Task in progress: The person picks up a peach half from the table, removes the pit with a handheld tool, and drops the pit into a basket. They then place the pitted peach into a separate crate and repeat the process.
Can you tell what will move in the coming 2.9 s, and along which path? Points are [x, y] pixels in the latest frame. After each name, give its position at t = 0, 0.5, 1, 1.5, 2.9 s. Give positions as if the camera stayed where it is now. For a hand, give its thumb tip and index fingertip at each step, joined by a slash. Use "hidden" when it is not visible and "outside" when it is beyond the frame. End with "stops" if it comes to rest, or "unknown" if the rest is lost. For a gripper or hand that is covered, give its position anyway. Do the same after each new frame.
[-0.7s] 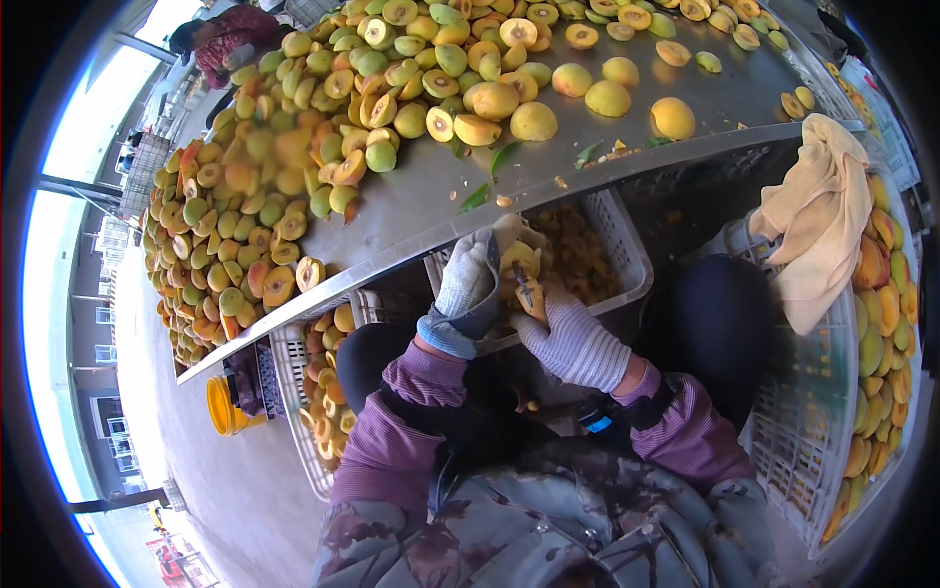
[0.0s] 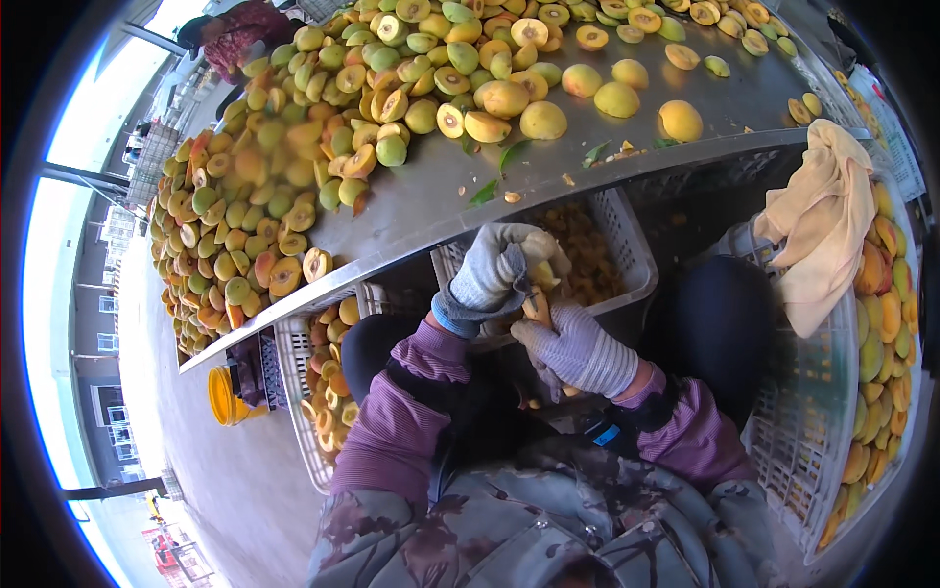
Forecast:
yellow-green peach half: [542, 272] [558, 278] [488, 242] [248, 427] hidden
wooden-handled pitting tool: [538, 310] [544, 315] [568, 281] [581, 260] [629, 289]
left hand: [543, 244]/[558, 259] [548, 247]/[569, 260] [474, 230]/[494, 199] [230, 424]/[229, 401] [348, 323]/[337, 302]
right hand: [511, 326]/[523, 341] [514, 329]/[525, 343] [559, 285]/[558, 299] [573, 276]/[582, 261] [611, 305]/[624, 290]

